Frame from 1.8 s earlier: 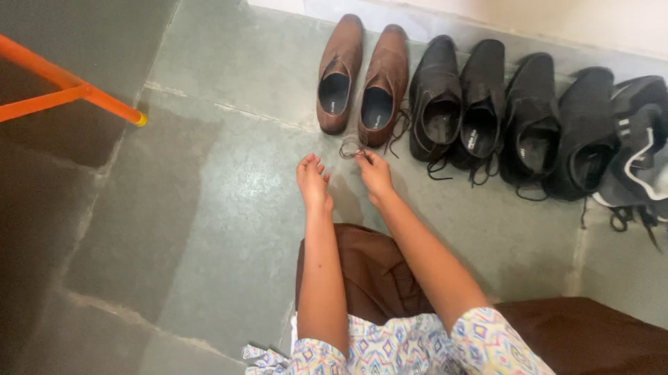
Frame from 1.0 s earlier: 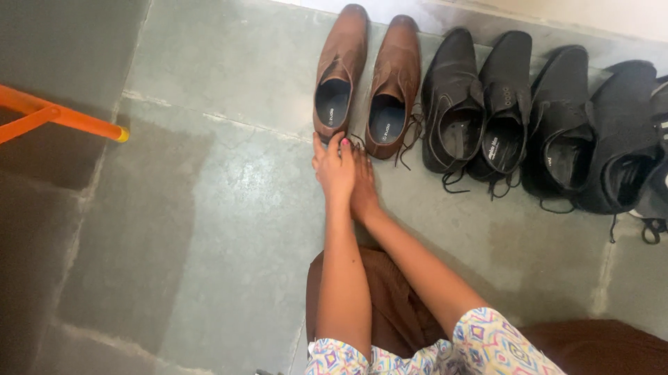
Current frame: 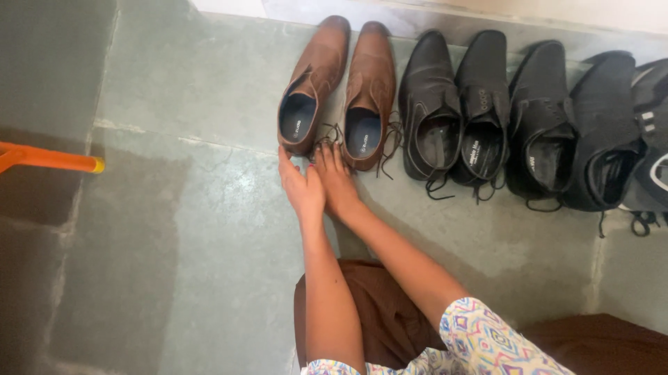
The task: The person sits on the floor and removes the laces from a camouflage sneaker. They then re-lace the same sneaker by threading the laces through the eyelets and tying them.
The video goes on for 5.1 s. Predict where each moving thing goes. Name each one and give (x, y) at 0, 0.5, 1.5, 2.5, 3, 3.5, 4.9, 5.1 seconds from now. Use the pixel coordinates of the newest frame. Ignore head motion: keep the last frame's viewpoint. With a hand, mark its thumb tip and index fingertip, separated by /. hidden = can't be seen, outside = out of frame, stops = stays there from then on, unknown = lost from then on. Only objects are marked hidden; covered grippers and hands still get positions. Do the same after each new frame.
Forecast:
brown leather dress shoe: (312, 85) (317, 87) (263, 79) stops
thin dark brown shoelace: (329, 138) (313, 158) stops
camouflage sneaker: hidden hidden outside outside outside outside (454, 242) (446, 228)
left hand: (309, 167)/(280, 146) (319, 171)/(290, 147) (445, 235)/(444, 210) (575, 284)/(571, 258) (569, 283)/(569, 260) (578, 290)/(578, 268) (459, 248)/(421, 219) (447, 238)/(419, 215)
right hand: (314, 177)/(319, 148) (366, 206)/(376, 179) (524, 277)/(532, 249) outside outside outside (510, 274)/(507, 272) (505, 266)/(502, 259)

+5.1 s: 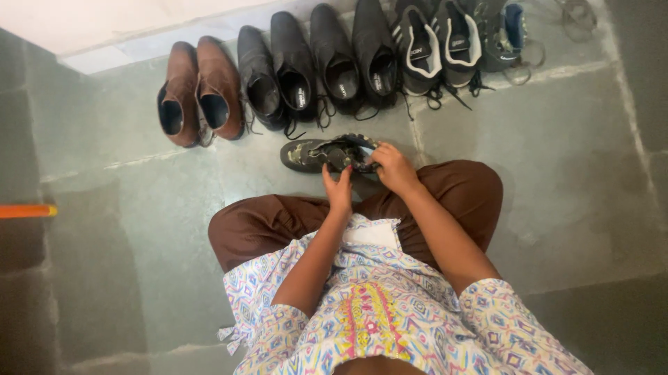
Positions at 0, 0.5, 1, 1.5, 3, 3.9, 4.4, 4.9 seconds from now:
camouflage sneaker: (329, 154) (328, 169) stops
long olive shoelace: (576, 18) (576, 18) (576, 18) (576, 18) (527, 110) (327, 186) (339, 212) (343, 208)
left hand: (348, 170)/(329, 164) (396, 158)/(386, 141) (498, 142)/(494, 127) (486, 144)/(481, 138) (442, 180)/(451, 173) (140, 237)/(151, 239) (72, 277)/(77, 277) (86, 243)/(99, 240)
right hand: (381, 167)/(372, 161) (397, 149)/(392, 133) (519, 87)/(526, 75) (517, 59)/(534, 46) (440, 188)/(448, 168) (499, 129)/(509, 110) (614, 138)/(610, 137) unknown

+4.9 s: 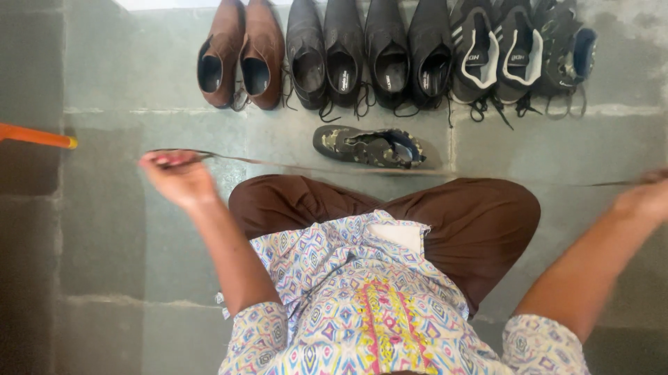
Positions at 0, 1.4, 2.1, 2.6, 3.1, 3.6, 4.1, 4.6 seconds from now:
long olive shoelace: (397, 173) (383, 187) (411, 187) (350, 182) (332, 190) (361, 188) (478, 211) (428, 154)
left hand: (142, 158)/(155, 158) (251, 136)/(245, 120) (140, 188)/(145, 184) (170, 137)/(170, 133) (117, 157)/(122, 163) (358, 141)/(352, 124) (385, 175)/(376, 154) (327, 153)/(328, 152)

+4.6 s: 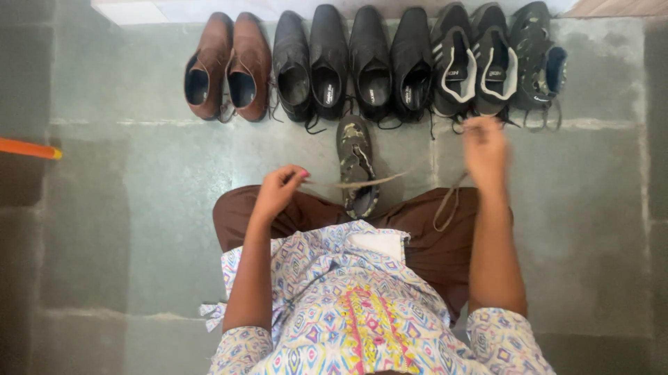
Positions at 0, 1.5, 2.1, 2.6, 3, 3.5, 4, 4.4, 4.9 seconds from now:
long olive shoelace: (402, 175) (423, 162) (423, 159) stops
left hand: (304, 173)/(306, 172) (352, 164)/(342, 146) (355, 154)/(350, 143) (353, 149)/(350, 142) stops
right hand: (465, 130)/(467, 123) (370, 141)/(370, 136) (361, 141)/(362, 137) (361, 138)/(358, 136) (362, 141)/(362, 137) (362, 143)/(361, 139) (360, 142)/(360, 140) stops

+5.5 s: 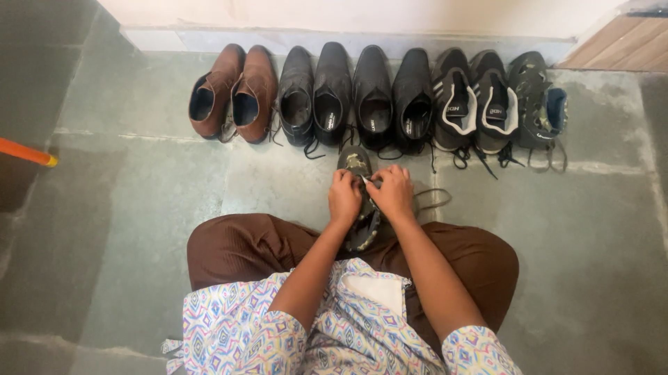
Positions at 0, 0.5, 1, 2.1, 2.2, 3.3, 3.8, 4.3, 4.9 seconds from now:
camouflage sneaker: (359, 198) (362, 201) (365, 204) (380, 219) (380, 219) (364, 202) (365, 198) (355, 199) (355, 199)
long olive shoelace: (428, 199) (355, 179) (333, 193) (355, 230) (362, 238) (381, 183) (401, 175) (391, 172) (361, 174)
left hand: (356, 183)/(354, 179) (290, 182)/(289, 183) (180, 175)/(177, 176) (199, 230)/(206, 227) (253, 221)/(255, 221) (353, 192)/(346, 186) (351, 192)/(353, 190) (334, 183)/(338, 184) (199, 165)/(198, 152)
right hand: (370, 183)/(376, 178) (372, 184)/(380, 185) (375, 187)/(383, 187) (405, 184)/(405, 183) (408, 182)/(404, 176) (396, 181)/(402, 179) (474, 154)/(477, 159) (487, 154)/(489, 161) (528, 153)/(525, 159)

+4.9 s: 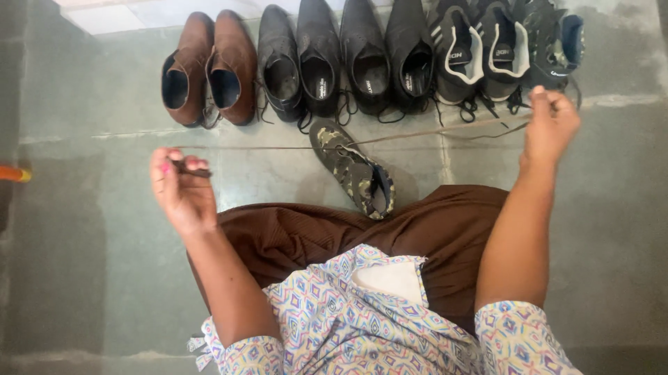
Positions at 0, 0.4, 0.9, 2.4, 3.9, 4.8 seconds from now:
long olive shoelace: (353, 145) (345, 151) (342, 154) (372, 131) (377, 140) (378, 138)
left hand: (171, 164)/(166, 149) (101, 224)/(78, 175) (250, 183)/(246, 127) (330, 168)/(323, 167) (328, 174)/(330, 163) (330, 165)/(333, 163)
right hand: (540, 91)/(536, 98) (644, 125)/(630, 125) (444, 124)/(458, 104) (355, 142)/(354, 136) (338, 160)/(342, 157) (339, 160)/(341, 155)

